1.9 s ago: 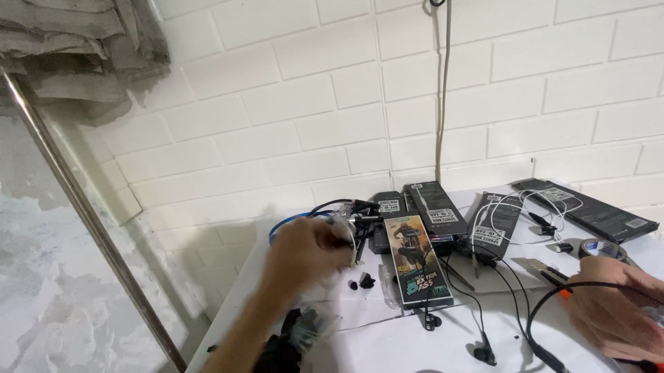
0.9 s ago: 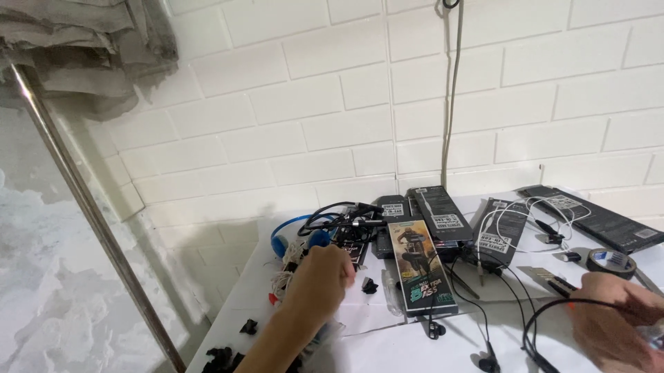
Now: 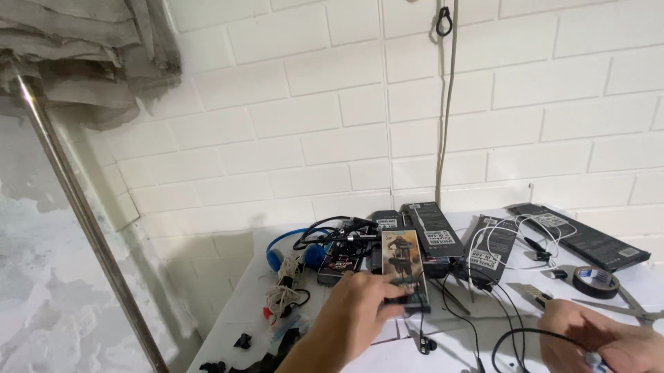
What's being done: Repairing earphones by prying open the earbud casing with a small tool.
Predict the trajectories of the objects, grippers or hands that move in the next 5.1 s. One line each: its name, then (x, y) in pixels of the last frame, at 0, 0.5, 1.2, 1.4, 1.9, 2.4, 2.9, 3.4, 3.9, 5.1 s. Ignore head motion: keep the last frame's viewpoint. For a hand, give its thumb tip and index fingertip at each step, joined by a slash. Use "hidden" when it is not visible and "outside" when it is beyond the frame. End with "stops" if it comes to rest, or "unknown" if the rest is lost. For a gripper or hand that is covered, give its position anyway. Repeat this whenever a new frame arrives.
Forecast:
black wired earphones: (500, 342) (485, 340) (421, 346) (400, 350) (436, 304) (442, 296) (427, 312) outside outside outside
small light blue craft knife: (596, 361) (534, 312) (456, 302) (438, 299) (423, 317) (445, 332) (444, 324) (453, 322) (423, 320) (451, 324)
colourful Extra Bass earphone box: (405, 269) (397, 232) (398, 239) stops
left hand: (404, 313)/(407, 287) (415, 245)/(423, 266) (415, 314)/(416, 305) (386, 288)/(391, 280) (421, 328)/(429, 327) (422, 319)/(422, 322) (407, 315)/(414, 320) (411, 320)/(419, 319) (414, 330)/(421, 323) (420, 332)/(428, 331)
right hand: (600, 352)/(578, 362) (528, 303)/(520, 327) (418, 346)/(422, 362) (441, 299)/(433, 328) (435, 326)/(412, 313) (433, 311)/(426, 338) (431, 330)/(438, 324) (448, 309)/(424, 331) (431, 322)/(416, 331) (440, 305)/(436, 336)

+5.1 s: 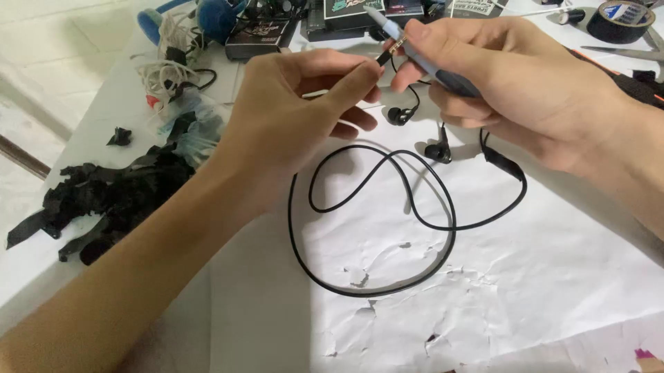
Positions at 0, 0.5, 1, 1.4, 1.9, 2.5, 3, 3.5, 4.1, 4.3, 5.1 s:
black wired earphones: (399, 192) (398, 187) (399, 191) (402, 181) (402, 175) (402, 175) (405, 168) (377, 133) (409, 156) (415, 167) (436, 176)
small light blue craft knife: (423, 58) (389, 37) (457, 70) (432, 60) (442, 60) (431, 61) (424, 67) (427, 81) (426, 81) (425, 77) (436, 71)
left hand: (374, 69)/(387, 74) (370, 69)/(383, 61) (342, 52)/(355, 50) (287, 2)/(340, 27) (346, 46)/(358, 47) (345, 70)/(348, 70) (350, 64)/(354, 77) (358, 59)/(366, 77) (371, 52)/(377, 57) (372, 48)/(381, 46) (384, 39)/(385, 50)
right hand: (412, 28)/(397, 83) (397, 42)/(396, 82) (415, 18)/(402, 53) (411, 19)/(394, 54) (413, 14)/(422, 67) (408, 29)/(409, 65) (411, 49)/(392, 44) (417, 47)/(391, 106) (398, 59)/(373, 59) (395, 51)/(366, 47) (403, 36)/(392, 35)

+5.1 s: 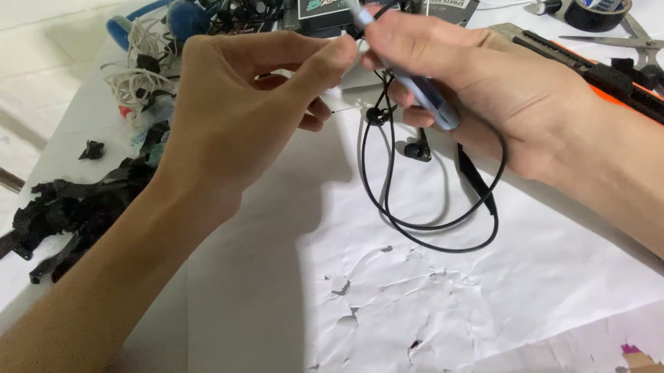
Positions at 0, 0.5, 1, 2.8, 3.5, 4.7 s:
black wired earphones: (415, 181) (418, 177) (412, 166) (395, 162) (375, 160) (363, 185)
small light blue craft knife: (410, 75) (417, 71) (446, 46) (461, 36) (430, 58) (446, 39)
left hand: (352, 47)/(356, 57) (357, 60)/(363, 72) (338, 31)/(344, 67) (352, 38)/(349, 45) (350, 39)/(368, 65) (363, 58)/(355, 71)
right hand: (373, 42)/(364, 40) (374, 36)/(366, 37) (403, 1)/(414, 11) (410, 5)/(423, 20) (393, 13)/(395, 42) (417, 2)/(413, 14)

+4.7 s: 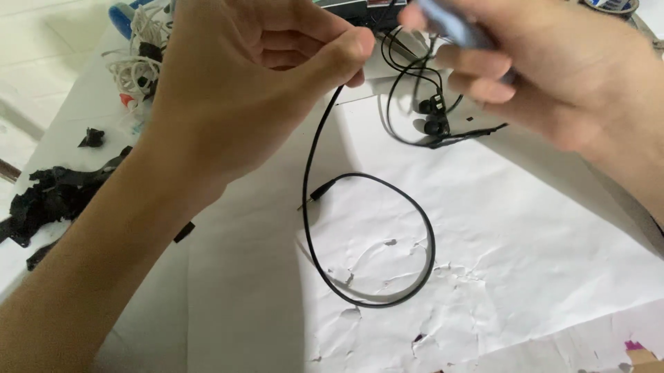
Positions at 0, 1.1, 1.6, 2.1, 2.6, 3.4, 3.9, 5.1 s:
black wired earphones: (368, 176) (382, 161) (368, 163) (360, 161) (353, 158) (358, 143) (351, 127) (368, 162)
small light blue craft knife: (456, 29) outside (450, 25) (419, 49) (371, 91) (435, 69) (419, 84) (420, 77)
left hand: (374, 45)/(365, 59) (393, 72)/(400, 87) (380, 29)/(390, 42) outside/(363, 37) (342, 5)/(360, 28) (321, 54)/(337, 46) (349, 73)/(361, 63) (373, 94)/(377, 112)
right hand: outside/(424, 2) outside outside (388, 26)/(372, 69) (358, 80)/(371, 141) (420, 26)/(394, 61) (392, 26)/(367, 84) (393, 41)/(371, 63)

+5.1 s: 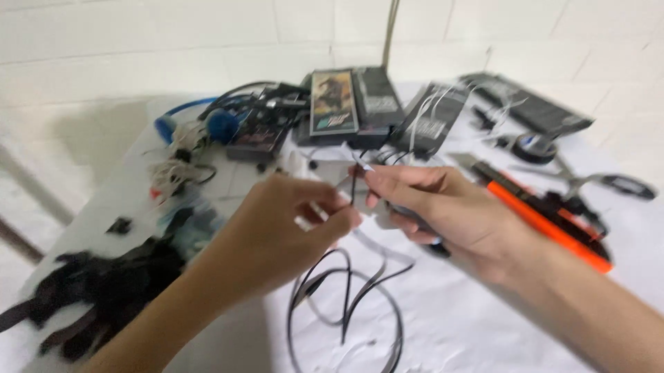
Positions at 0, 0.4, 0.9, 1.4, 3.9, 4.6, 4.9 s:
black wired earphones: (353, 269) (358, 259) (354, 265) (363, 272) (346, 204) (377, 223) (370, 229)
small light blue craft knife: (394, 202) (400, 203) (397, 199) (410, 190) (453, 230) stops
left hand: (358, 219)/(361, 230) (354, 204)/(355, 233) (357, 196)/(347, 227) (339, 173)/(334, 205) (331, 185)/(328, 201) (332, 186)/(330, 201) (337, 188)/(333, 207)
right hand: (374, 180)/(357, 190) (374, 175)/(362, 203) (376, 162)/(348, 167) (383, 155)/(375, 183) unknown

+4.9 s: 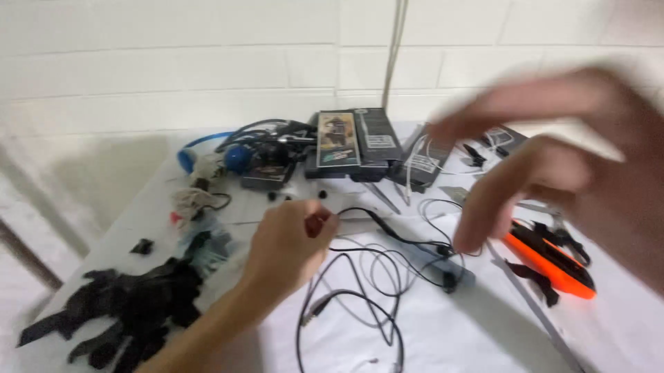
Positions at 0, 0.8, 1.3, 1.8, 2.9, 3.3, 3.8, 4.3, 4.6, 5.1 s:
black wired earphones: (368, 264) (361, 263) (347, 244) (349, 247) (349, 304) (342, 298) (313, 256) (329, 282) (339, 298) (341, 317)
small light blue craft knife: (441, 263) (441, 263) (434, 226) (430, 194) (362, 217) (402, 282) (525, 177) (372, 236) (362, 234) (376, 248)
left hand: (339, 226)/(335, 244) (304, 191)/(316, 195) (274, 185)/(281, 183) (313, 189)/(319, 187) (349, 228)/(356, 229) (305, 199)/(320, 201) (277, 189)/(298, 187) (349, 237)/(352, 247) (345, 241)/(350, 246) (352, 237)/(358, 243)

